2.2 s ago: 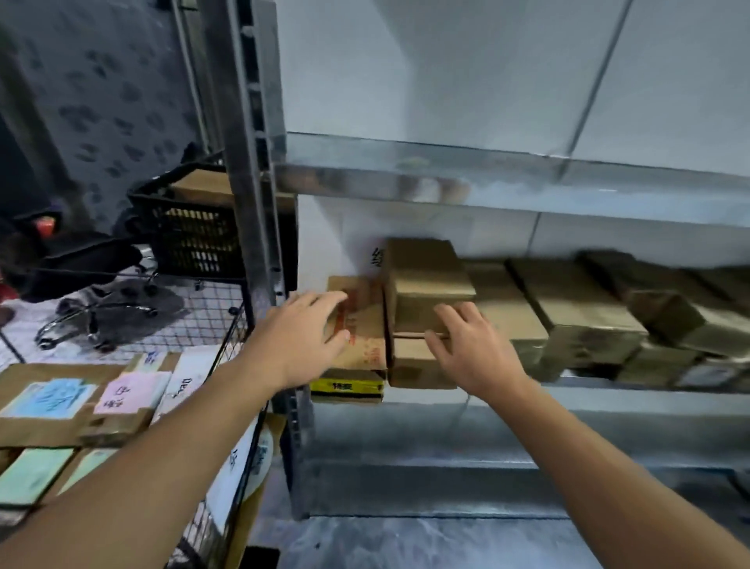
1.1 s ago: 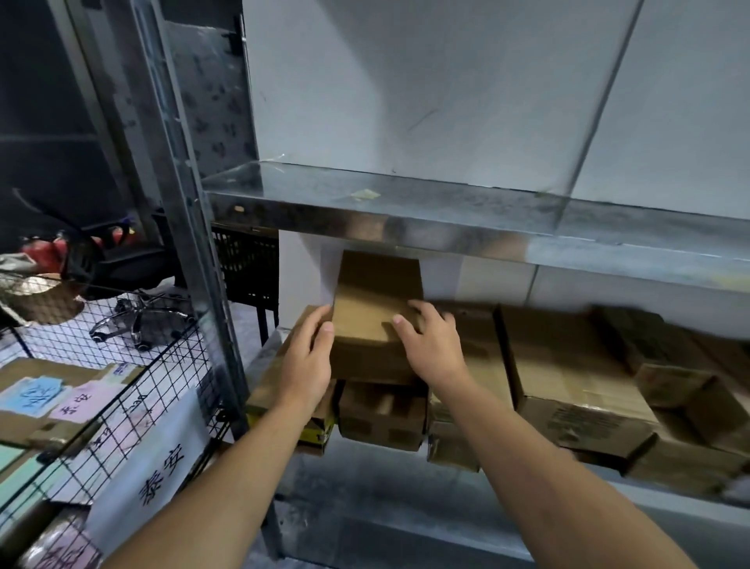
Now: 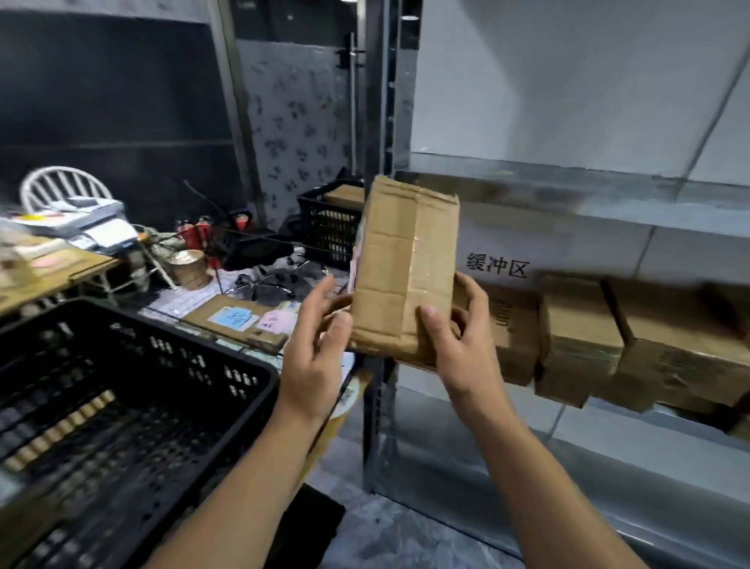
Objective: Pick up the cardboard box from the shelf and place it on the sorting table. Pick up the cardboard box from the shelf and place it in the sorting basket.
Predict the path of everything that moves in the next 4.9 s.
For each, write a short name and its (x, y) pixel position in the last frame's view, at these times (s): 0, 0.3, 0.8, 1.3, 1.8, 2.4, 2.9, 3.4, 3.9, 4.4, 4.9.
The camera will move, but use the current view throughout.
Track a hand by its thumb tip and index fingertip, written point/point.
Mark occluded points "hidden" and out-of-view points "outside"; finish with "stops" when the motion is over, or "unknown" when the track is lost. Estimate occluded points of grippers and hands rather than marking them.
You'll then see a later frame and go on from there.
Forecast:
plain cardboard box with pink note: (404, 270) (287, 278) (80, 312) (85, 250) (195, 259) (163, 314) stops
left hand: (348, 313)/(338, 277) (250, 333)/(219, 296) (78, 388)/outside (65, 315)/(1, 282) (141, 297)/(119, 289) (155, 284)/(119, 287) (144, 281)/(105, 269) (225, 268)/(210, 251) (424, 297)/(415, 269) (575, 320)/(560, 296) (571, 321)/(581, 308)
right hand: (422, 301)/(450, 268) (353, 313)/(355, 281) (171, 311)/(173, 298) (124, 271)/(150, 238) (210, 257)/(221, 246) (178, 300)/(185, 298) (185, 287)/(184, 272) (266, 271)/(272, 255) (466, 318)/(479, 299) (596, 343)/(601, 325) (623, 321)/(629, 304)

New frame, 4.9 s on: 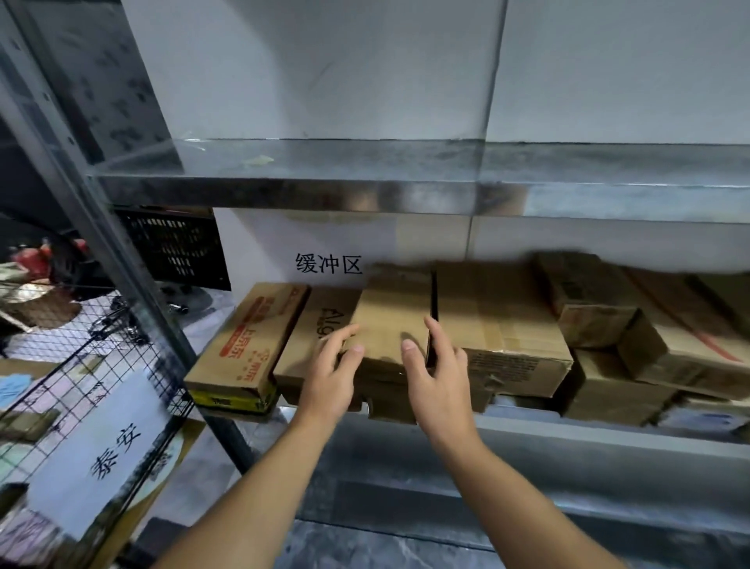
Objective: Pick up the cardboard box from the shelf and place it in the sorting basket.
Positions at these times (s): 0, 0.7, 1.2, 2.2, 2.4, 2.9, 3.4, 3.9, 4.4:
long cardboard box with blue note: (393, 323) (345, 311) (361, 314) (102, 456) outside outside outside outside outside
left hand: (360, 344)/(368, 326) (329, 355)/(326, 328) (317, 377)/(289, 339) outside outside unknown
right hand: (406, 340)/(421, 311) (379, 358)/(375, 330) (397, 355)/(412, 313) (133, 482)/(135, 409) outside outside outside outside outside

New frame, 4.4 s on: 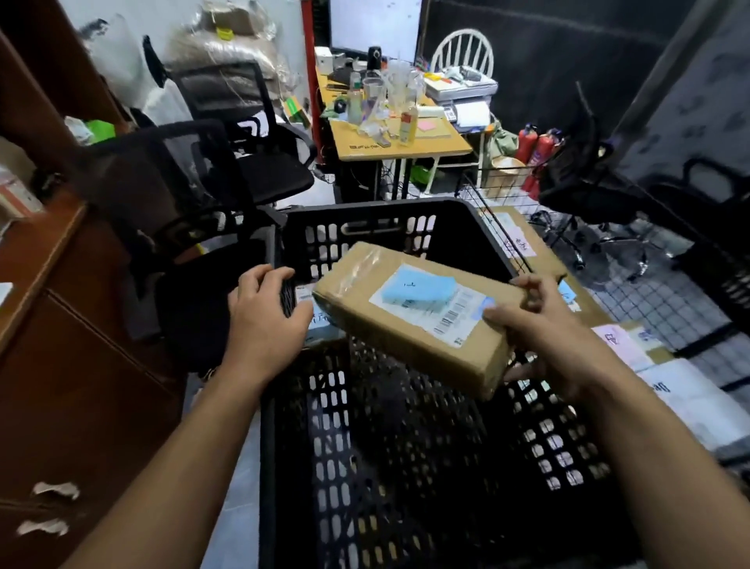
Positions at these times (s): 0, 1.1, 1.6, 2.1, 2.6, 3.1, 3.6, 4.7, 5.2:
long cardboard box with blue note: (416, 314) (401, 453) (369, 429) (348, 443) (354, 456) stops
left hand: (306, 298)/(290, 269) (314, 297)/(302, 278) (310, 297)/(297, 280) (311, 300)/(295, 275) (338, 315)/(339, 276) (596, 421)/(611, 361) unknown
right hand: (485, 314)/(502, 293) (410, 445)/(391, 392) (375, 420)/(386, 378) (352, 457)/(353, 386) (399, 359)/(405, 318) outside unknown

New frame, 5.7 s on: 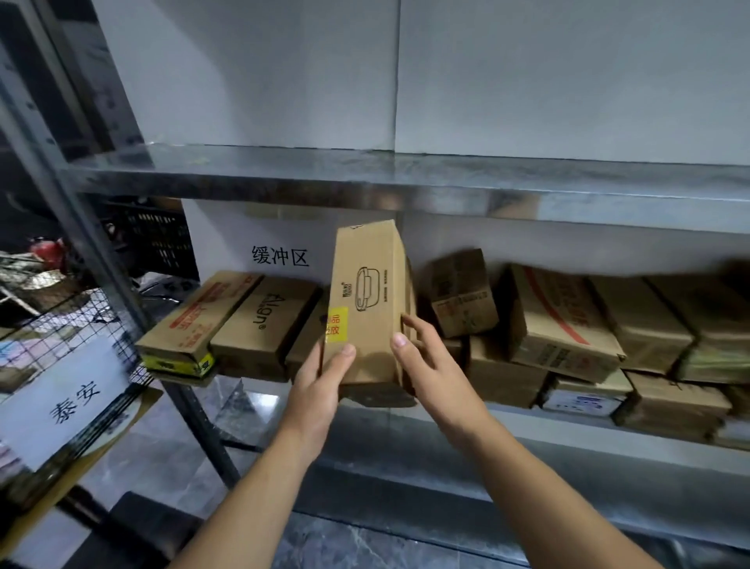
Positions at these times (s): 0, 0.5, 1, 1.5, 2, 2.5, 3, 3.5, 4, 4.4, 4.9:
cardboard box with yellow fragile tape: (370, 311) (365, 318) (249, 336) outside outside outside outside outside outside outside outside
left hand: (353, 344)/(350, 323) (313, 354)/(301, 335) (182, 402)/(145, 359) outside outside outside outside outside outside outside outside
right hand: (392, 332)/(399, 310) (424, 348)/(415, 321) (310, 332)/(307, 313) outside/(8, 304) outside outside outside outside outside outside outside

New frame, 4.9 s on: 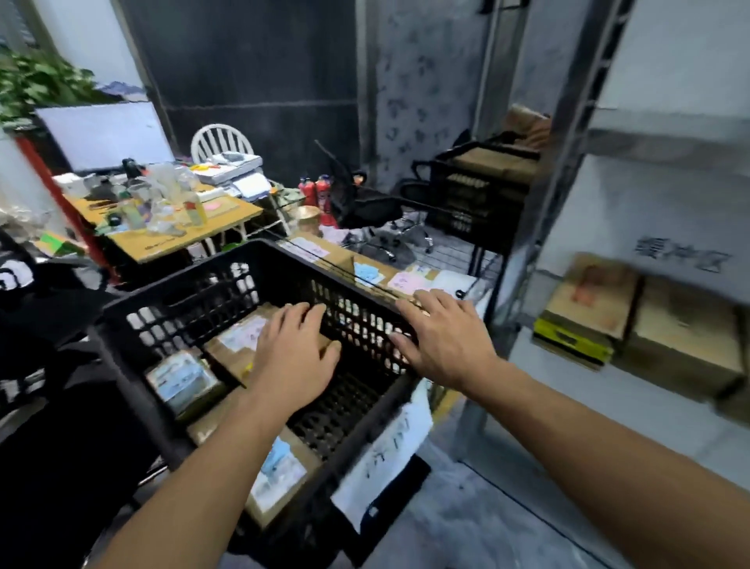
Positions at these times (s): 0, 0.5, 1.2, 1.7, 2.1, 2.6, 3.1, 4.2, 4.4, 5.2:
small red-printed cardboard box with pink note: outside outside outside outside outside outside outside outside outside (487, 303)
left hand: (336, 335)/(320, 299) (628, 361)/(610, 315) outside outside outside outside outside outside outside/(734, 317) (423, 360)/(386, 316)
right hand: (392, 335)/(404, 309) (725, 401)/(736, 364) outside outside outside outside outside outside outside (494, 323)/(501, 271)

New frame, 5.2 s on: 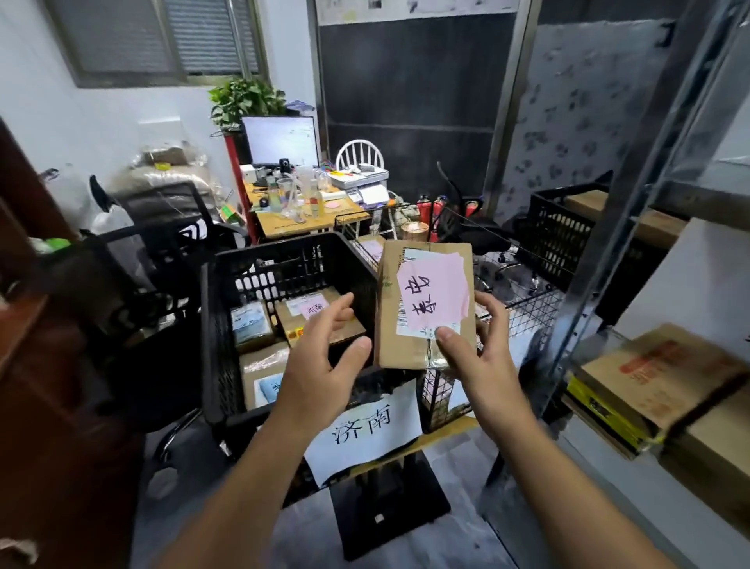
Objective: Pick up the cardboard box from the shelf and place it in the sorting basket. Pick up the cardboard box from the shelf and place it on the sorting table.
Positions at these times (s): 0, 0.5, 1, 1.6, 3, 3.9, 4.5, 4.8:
small red-printed cardboard box with pink note: (427, 305) (337, 304) (319, 353) (326, 376) (339, 370) hidden hidden hidden
left hand: (365, 336)/(353, 295) (279, 329)/(262, 306) (253, 323)/(234, 305) (256, 321)/(244, 302) (416, 301)/(419, 267) outside unknown
right hand: (441, 330)/(470, 290) (346, 301)/(345, 273) (321, 353)/(329, 327) (324, 374)/(339, 341) (496, 341)/(518, 318) unknown

